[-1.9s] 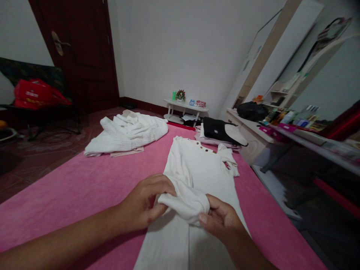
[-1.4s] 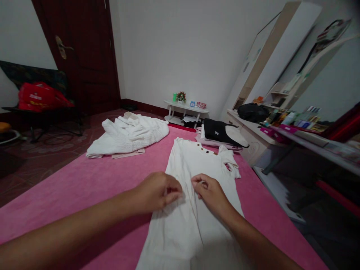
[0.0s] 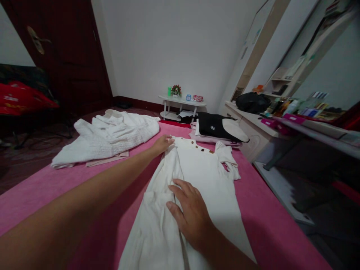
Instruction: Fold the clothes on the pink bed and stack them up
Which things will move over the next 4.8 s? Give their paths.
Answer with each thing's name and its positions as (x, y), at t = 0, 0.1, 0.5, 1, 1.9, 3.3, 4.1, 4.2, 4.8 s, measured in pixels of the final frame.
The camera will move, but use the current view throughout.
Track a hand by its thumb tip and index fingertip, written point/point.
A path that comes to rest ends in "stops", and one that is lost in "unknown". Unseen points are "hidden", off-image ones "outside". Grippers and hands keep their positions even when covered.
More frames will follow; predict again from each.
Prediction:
white long-sleeved top with dark buttons: (191, 199) (191, 199) (189, 197) (189, 193) (186, 195) (189, 225) (188, 235) (186, 238) (176, 204)
right hand: (170, 203)/(168, 189) (171, 200)/(168, 189) (172, 195)/(168, 191) (184, 164)/(183, 166) (184, 167)/(172, 159) (227, 154)/(228, 152) outside outside (204, 171)/(203, 160)

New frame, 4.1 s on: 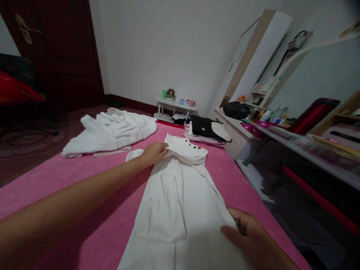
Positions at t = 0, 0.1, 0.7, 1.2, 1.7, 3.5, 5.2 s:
white long-sleeved top with dark buttons: (186, 199) (185, 197) (173, 187) (172, 182) (174, 184) (173, 191) (170, 184)
left hand: (168, 150)/(167, 153) (173, 136)/(171, 142) (143, 145)/(138, 153) stops
right hand: (218, 227)/(217, 228) (217, 217)/(212, 216) (197, 159)/(196, 152) (185, 144)/(187, 141) (174, 152)/(177, 147) (185, 153)/(185, 144) (199, 253)/(182, 236)

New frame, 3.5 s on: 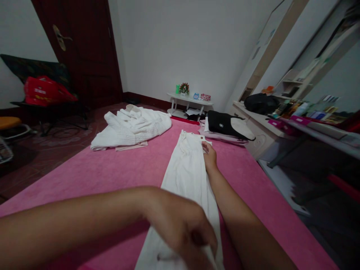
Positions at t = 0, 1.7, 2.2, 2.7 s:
white long-sleeved top with dark buttons: (188, 189) (188, 184) (189, 186) (194, 155)
right hand: (202, 151)/(201, 142) (220, 263)/(201, 241) (211, 260)/(199, 246) unknown

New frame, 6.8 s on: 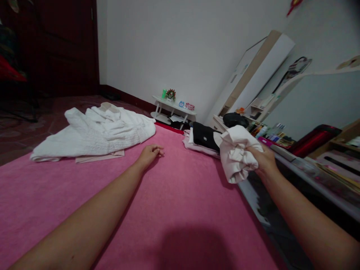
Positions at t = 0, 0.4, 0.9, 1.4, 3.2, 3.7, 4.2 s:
white long-sleeved top with dark buttons: (199, 168) (193, 175) (198, 175) (196, 175) (216, 168) (216, 167) (213, 164)
left hand: (162, 149)/(163, 149) (162, 149)/(163, 149) (169, 156)/(170, 155) (169, 157)/(171, 156) (158, 147)/(160, 145) (160, 148)/(161, 147) (161, 149)/(162, 149)

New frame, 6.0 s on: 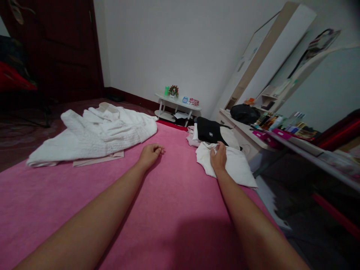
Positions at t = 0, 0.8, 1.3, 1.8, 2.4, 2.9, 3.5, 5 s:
white long-sleeved top with dark buttons: (226, 165) (239, 174) stops
white textured collared shirt: (92, 138) (92, 138) (92, 138) (92, 138) (92, 138) (92, 138) (94, 141) (167, 181)
left hand: (162, 149)/(165, 149) (161, 152)/(165, 152) (163, 154)/(167, 154) (163, 155)/(167, 155) (163, 155)/(167, 155) (163, 155)/(167, 156) (132, 141)/(131, 141) (166, 161)/(164, 151)
right hand: (212, 151)/(216, 143) (166, 163)/(169, 155) (168, 165)/(168, 157) (168, 165)/(168, 158) (168, 165)/(168, 158) (168, 165)/(168, 158) (168, 166)/(167, 159) (201, 146)/(202, 141)

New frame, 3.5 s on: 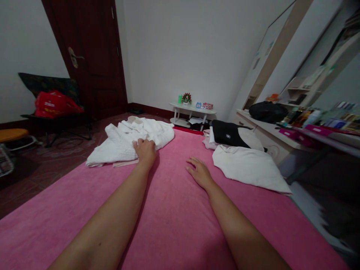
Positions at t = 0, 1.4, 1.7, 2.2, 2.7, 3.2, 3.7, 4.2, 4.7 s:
white textured collared shirt: (127, 146) (187, 179) (182, 182) (184, 186) (193, 155) (186, 169) (181, 170) (180, 172) (177, 179)
left hand: (154, 146)/(153, 146) (184, 162)/(182, 154) (175, 135)/(175, 135) (187, 146)/(188, 140) (143, 118)/(143, 116) (151, 126)/(149, 119) (168, 151)/(168, 151) (169, 156)/(168, 151) (162, 160)/(166, 156)
right hand: (187, 167)/(185, 161) (217, 146)/(218, 142) unknown

